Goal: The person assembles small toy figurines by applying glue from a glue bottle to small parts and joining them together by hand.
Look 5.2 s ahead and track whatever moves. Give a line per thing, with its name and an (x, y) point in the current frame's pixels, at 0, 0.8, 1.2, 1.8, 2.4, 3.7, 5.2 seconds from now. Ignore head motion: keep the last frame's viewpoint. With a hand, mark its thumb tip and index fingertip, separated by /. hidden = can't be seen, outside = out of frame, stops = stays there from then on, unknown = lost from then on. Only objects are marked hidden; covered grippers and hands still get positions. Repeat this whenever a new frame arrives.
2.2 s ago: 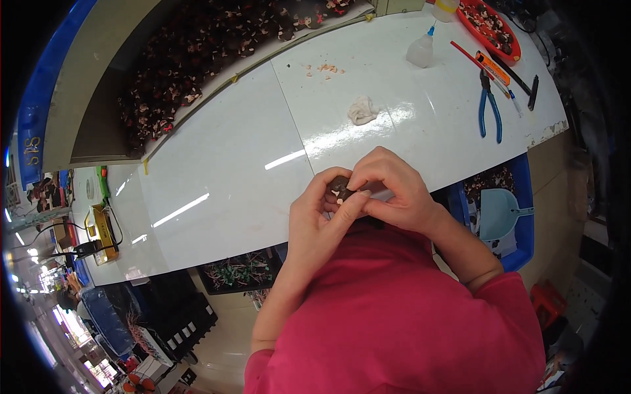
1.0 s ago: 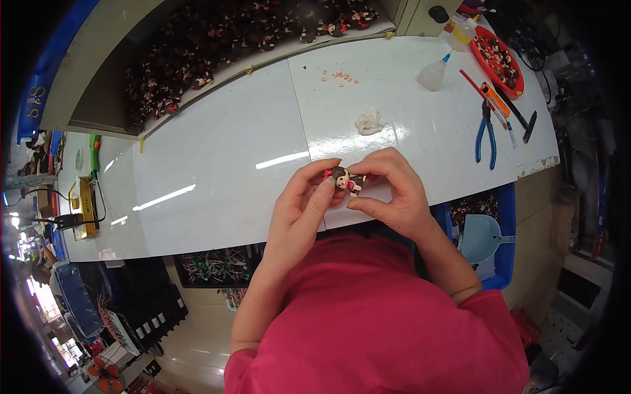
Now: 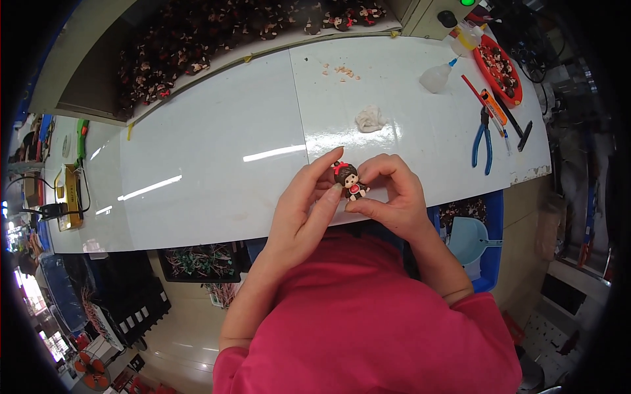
small brown-haired toy figurine: (350, 182) (340, 189) (340, 195) (335, 198) (334, 201) (315, 202) (316, 206)
translucent glue bottle with blue nozzle: (436, 79) (436, 79) (436, 79) (436, 79) (436, 79) (422, 76) (408, 187)
left hand: (335, 192)/(336, 152) (322, 195)/(329, 158) (327, 202)/(337, 169) (323, 201)/(333, 168) (324, 205)/(334, 174) (328, 221)/(317, 175) (322, 226)/(319, 174)
right hand: (348, 211)/(363, 180) (337, 216)/(354, 189) (338, 217)/(349, 197) (335, 219)/(341, 203) (336, 222)/(341, 207) (421, 83)/(433, 66) (377, 221)/(392, 184)

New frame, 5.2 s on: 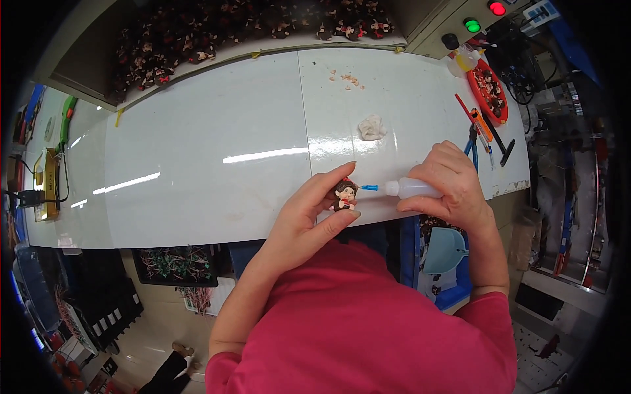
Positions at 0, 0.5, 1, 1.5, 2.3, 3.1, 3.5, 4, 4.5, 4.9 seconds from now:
small brown-haired toy figurine: (345, 195) (346, 195) (347, 196) (353, 189) (355, 187) (357, 187) (351, 200) (353, 192) stops
translucent glue bottle with blue nozzle: (412, 188) (414, 190) (435, 100) (432, 87) stops
left hand: (349, 215)/(349, 166) (353, 212)/(353, 168) (360, 218)/(357, 172) (367, 208)/(356, 168) (366, 201)/(349, 150) (365, 199)/(353, 157) (367, 221)/(350, 176) (368, 212)/(353, 169) (373, 211)/(357, 166) (372, 209)/(356, 164)
right hand: (400, 211)/(416, 178) (403, 214)/(422, 183) (439, 106)/(437, 92) (385, 203)/(392, 156) (359, 190)/(362, 168) (356, 196)/(355, 171) (352, 206)/(355, 180) (356, 198)/(356, 176) stops

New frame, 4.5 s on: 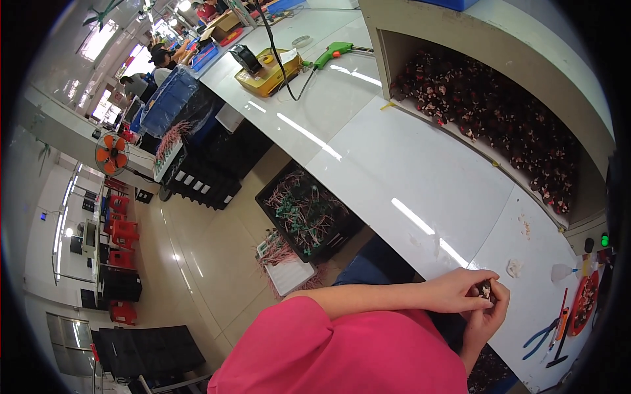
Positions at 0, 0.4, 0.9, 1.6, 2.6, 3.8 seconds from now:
left hand: (485, 306)/(497, 276) (485, 305)/(498, 274) (486, 306)/(500, 275) (483, 306)/(495, 278) (492, 306)/(506, 276) (483, 299)/(507, 265)
right hand: (481, 296)/(491, 283) (481, 295)/(491, 282) (481, 294)/(492, 282) (483, 292)/(495, 279) (490, 298)/(505, 289) (482, 291)/(511, 279)

